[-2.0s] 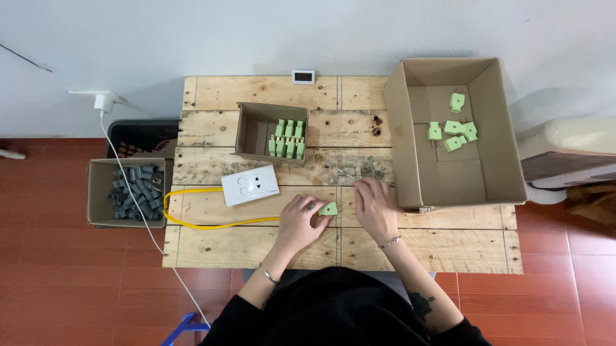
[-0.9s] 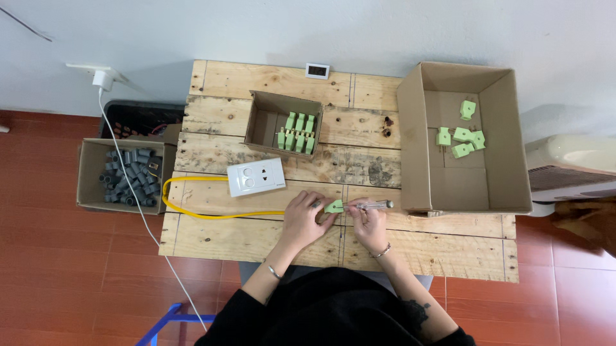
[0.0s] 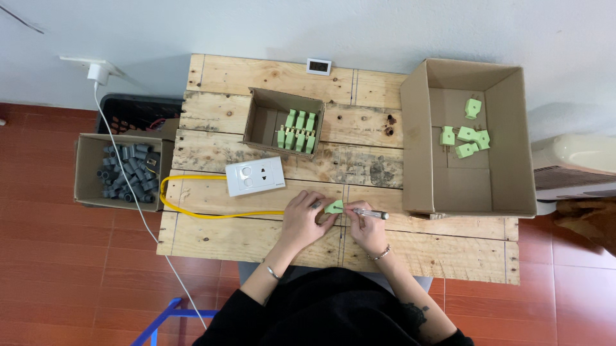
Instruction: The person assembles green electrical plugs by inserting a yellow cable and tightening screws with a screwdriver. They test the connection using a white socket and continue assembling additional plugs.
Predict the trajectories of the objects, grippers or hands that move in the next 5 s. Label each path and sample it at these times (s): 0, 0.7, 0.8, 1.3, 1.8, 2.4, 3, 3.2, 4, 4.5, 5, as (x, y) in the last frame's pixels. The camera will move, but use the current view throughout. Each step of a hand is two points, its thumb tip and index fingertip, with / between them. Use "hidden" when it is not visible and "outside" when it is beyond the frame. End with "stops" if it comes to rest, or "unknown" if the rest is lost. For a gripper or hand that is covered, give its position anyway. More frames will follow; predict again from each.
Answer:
clear-handled screwdriver: (365, 211) (361, 220) (358, 221) (358, 221) (360, 218) (351, 222) (369, 209) (377, 208) (360, 198) stops
left hand: (336, 214)/(335, 202) (336, 214)/(334, 202) (336, 214)/(335, 202) (337, 214)/(335, 202) (336, 214)/(335, 202) (336, 215)/(335, 202) (335, 214)/(335, 202) (336, 213)/(335, 203) (335, 218)/(335, 203) (327, 211)/(329, 204) (319, 203)/(322, 201)
right hand: (347, 210)/(347, 211) (346, 213)/(345, 215) (344, 212)/(344, 215) (347, 210)/(343, 215) (347, 209)/(344, 214) (339, 212)/(340, 216) (358, 207)/(348, 208) (363, 205)/(354, 206) (338, 214)/(337, 203) stops

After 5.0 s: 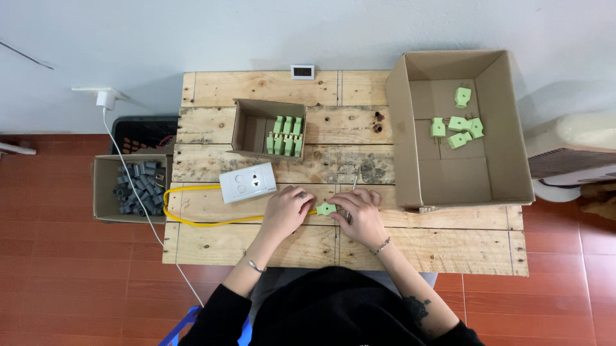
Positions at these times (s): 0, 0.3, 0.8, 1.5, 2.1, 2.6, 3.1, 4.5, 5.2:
green two-pin plug: (326, 209) (326, 208) (329, 208) (332, 208) (331, 208) (330, 209) (329, 208) (319, 193) (337, 201)
left hand: (310, 203)/(313, 201) (315, 203)/(316, 201) (320, 202)/(319, 202) (325, 212)/(324, 209) (325, 214)/(324, 208) (324, 218)/(324, 210) (330, 215)/(326, 213) (312, 190)/(315, 194) (332, 199)/(337, 199)
right hand: (329, 214)/(329, 203) (329, 214)/(330, 203) (330, 214)/(331, 202) (332, 213)/(333, 201) (331, 213)/(332, 201) (331, 213)/(332, 202) (339, 198)/(335, 193) (339, 187)/(338, 188) (343, 204)/(336, 197)

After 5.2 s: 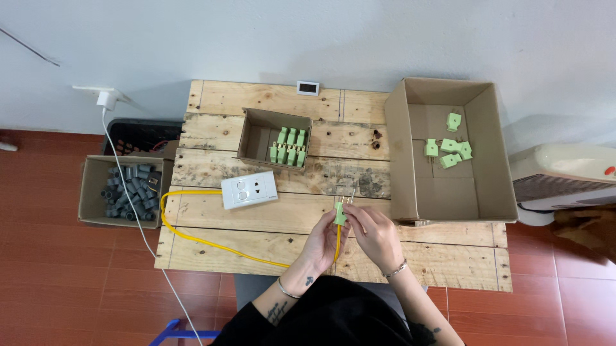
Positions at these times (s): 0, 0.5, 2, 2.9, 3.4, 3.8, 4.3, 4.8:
clear-handled screwdriver: (349, 210) (349, 210) (348, 213) (376, 223) (372, 222) stops
right hand: (350, 215)/(343, 209) (348, 218)/(340, 212) (349, 222)/(343, 224) (385, 227)/(403, 219) (378, 225)/(396, 215) (379, 226)/(390, 216) (380, 223)/(374, 220) (376, 222)/(381, 223)

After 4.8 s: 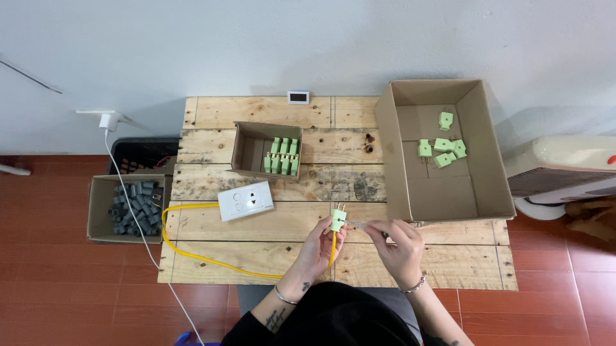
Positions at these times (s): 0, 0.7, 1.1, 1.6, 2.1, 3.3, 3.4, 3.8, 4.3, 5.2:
green two-pin plug: (338, 219) (337, 219) (338, 219) (337, 220) (339, 221) (338, 221) (339, 221) (342, 221) (339, 216) (343, 207)
left hand: (330, 217)/(337, 219) (330, 217)/(334, 221) (331, 217)/(335, 220) (330, 218)/(335, 221) (332, 220)/(337, 222) (330, 219)/(337, 221) (330, 219)/(337, 222) (334, 221)/(335, 225) (340, 224)/(337, 222) (347, 215)/(343, 206)
right hand: (366, 227)/(371, 227) (366, 226)/(369, 217) (371, 228)/(364, 212) (359, 233)/(359, 220) (369, 218)/(383, 228) (365, 230)/(365, 225) (369, 229)/(368, 223) (368, 233)/(359, 226) (354, 236)/(357, 227) (366, 234)/(366, 228)

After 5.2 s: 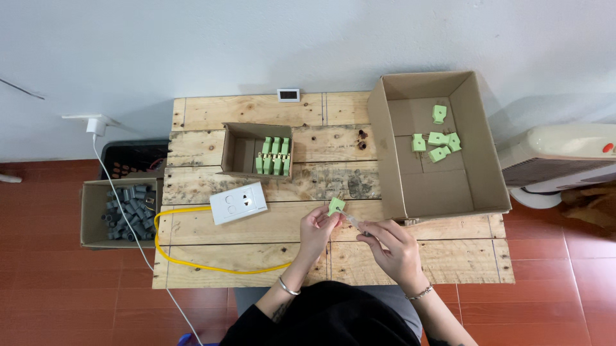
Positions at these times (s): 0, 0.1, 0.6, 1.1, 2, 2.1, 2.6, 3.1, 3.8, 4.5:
right hand: (358, 233)/(358, 228) (359, 231)/(360, 224) (359, 229)/(364, 228) (363, 228)/(361, 226) (367, 227)/(369, 222) (368, 225)/(372, 220) (370, 229)/(368, 227) (370, 231)/(366, 228) (379, 229)/(365, 228) (367, 228)/(370, 226)

